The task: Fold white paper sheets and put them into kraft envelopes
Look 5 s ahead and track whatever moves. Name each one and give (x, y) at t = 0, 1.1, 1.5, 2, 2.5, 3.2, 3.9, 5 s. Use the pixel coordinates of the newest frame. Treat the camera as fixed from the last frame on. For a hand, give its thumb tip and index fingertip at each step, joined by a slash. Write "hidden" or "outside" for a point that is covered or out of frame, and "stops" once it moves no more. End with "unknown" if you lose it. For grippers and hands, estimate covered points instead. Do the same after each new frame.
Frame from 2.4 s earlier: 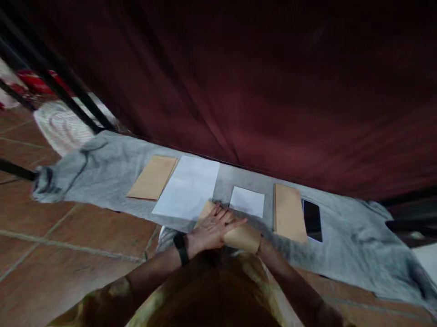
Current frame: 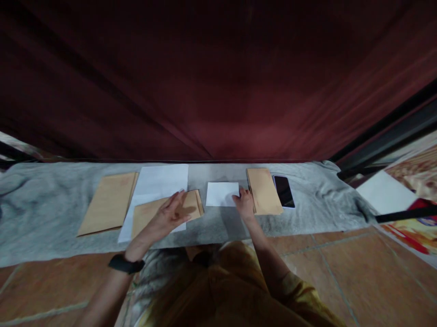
folded white paper: (223, 194) (226, 209) (226, 208) (227, 209) (227, 208) (227, 208) stops
left hand: (188, 218)/(185, 193) (212, 218)/(211, 211) (226, 223)/(228, 207) (230, 221)/(225, 205) (226, 221)/(225, 206) (230, 232)/(228, 213) (224, 224)/(223, 208) (225, 225)/(224, 212)
right hand: (235, 196)/(236, 194) (223, 221)/(221, 209) (227, 224)/(222, 209) (234, 225)/(234, 210) (233, 221)/(230, 205) (231, 220)/(228, 206) (234, 218)/(238, 203) (231, 215)/(235, 201)

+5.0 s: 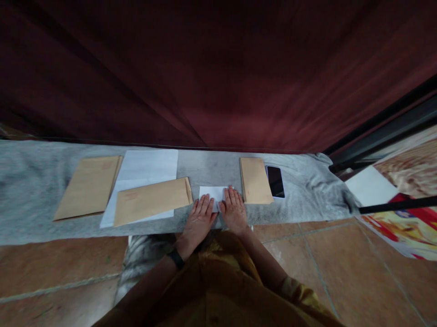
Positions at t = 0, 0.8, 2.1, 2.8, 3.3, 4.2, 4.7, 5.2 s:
left hand: (214, 213)/(214, 200) (205, 206)/(212, 201) (200, 207)/(202, 203) (215, 212)/(215, 197) (213, 203)/(211, 188) (213, 221)/(214, 206) (208, 220)/(212, 206) (203, 215)/(214, 207)
right hand: (221, 203)/(226, 190) (223, 209)/(220, 198) (216, 207)/(215, 195) (221, 209)/(218, 196) (221, 208)/(222, 195) (221, 213)/(221, 199) (216, 217)/(215, 203) (217, 218)/(215, 203)

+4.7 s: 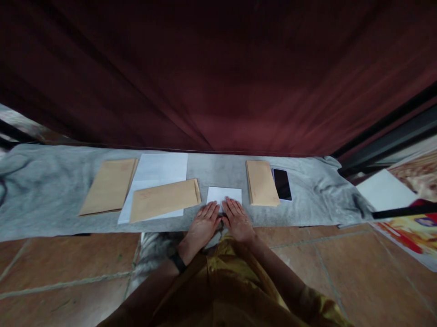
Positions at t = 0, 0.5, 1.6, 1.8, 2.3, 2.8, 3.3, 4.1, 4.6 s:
left hand: (216, 220)/(219, 207) (211, 215)/(221, 207) (214, 217)/(218, 207) (214, 215)/(218, 205) (210, 217)/(217, 205) (205, 217)/(212, 208) (221, 205)/(220, 192) (212, 214)/(217, 204) (205, 212)/(213, 208)
right hand: (223, 218)/(222, 204) (224, 218)/(222, 204) (213, 200)/(207, 194) (217, 201)/(212, 193) (226, 214)/(222, 202) (235, 212)/(225, 204) (235, 212)/(225, 204) (236, 212)/(227, 205) (238, 210)/(230, 205)

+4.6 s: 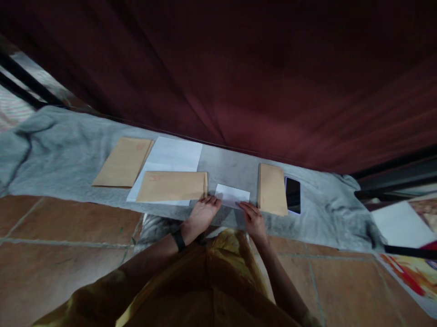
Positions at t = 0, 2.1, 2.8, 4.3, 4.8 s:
kraft envelope: (173, 186) (177, 187) (183, 189) (197, 188) (200, 187)
folded white paper: (232, 197) (235, 200) (231, 196) (224, 193) (223, 186)
left hand: (212, 207)/(220, 204) (195, 201)/(198, 169) (200, 207)/(205, 173) (207, 204)/(214, 175) (210, 204)/(217, 173)
right hand: (245, 212)/(237, 206) (244, 204)/(243, 203) (242, 198)/(239, 196) (229, 192)/(225, 199) (223, 194)/(220, 193)

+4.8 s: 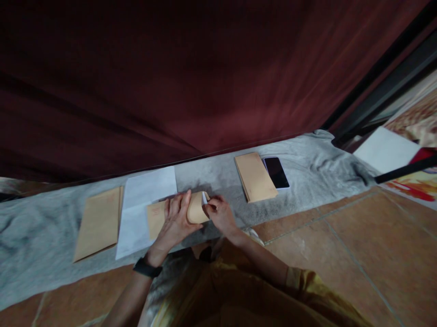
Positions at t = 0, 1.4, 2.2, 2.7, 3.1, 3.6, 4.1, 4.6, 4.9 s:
kraft envelope: (178, 213) (190, 190) (201, 191) stops
left hand: (199, 223)/(189, 192) (198, 214)/(182, 194) (206, 218)/(200, 208) (202, 221)/(200, 206) (199, 220)/(196, 207) (201, 219)/(206, 209) (199, 220)/(207, 211) stops
right hand: (207, 206)/(204, 207) (216, 200)/(216, 202) (214, 208)/(218, 210) (227, 212)/(229, 209) (219, 215)/(213, 208) (218, 213)/(212, 207) (217, 213)/(213, 210) stops

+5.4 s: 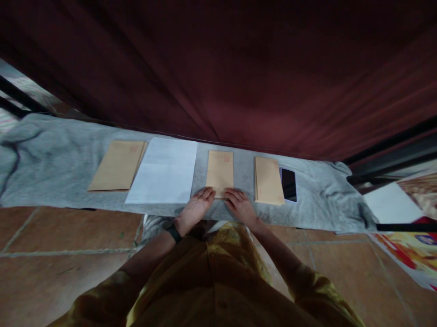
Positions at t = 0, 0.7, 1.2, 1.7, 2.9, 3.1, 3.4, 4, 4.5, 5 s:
left hand: (211, 202)/(217, 195) (213, 210)/(223, 199) (223, 222)/(225, 205) (222, 221)/(225, 204) (219, 216)/(220, 199) (217, 214)/(217, 198) (217, 212)/(218, 198) (213, 212)/(215, 197) (217, 213)/(221, 197) (215, 211)/(221, 197)
right hand: (227, 202)/(223, 196) (229, 199)/(225, 199) (228, 198)/(226, 198) (230, 196)/(227, 196) (222, 211)/(222, 197) (222, 212)/(223, 197) (223, 210)/(223, 196) (218, 210)/(223, 196) (224, 209)/(227, 195) (217, 210)/(221, 195)

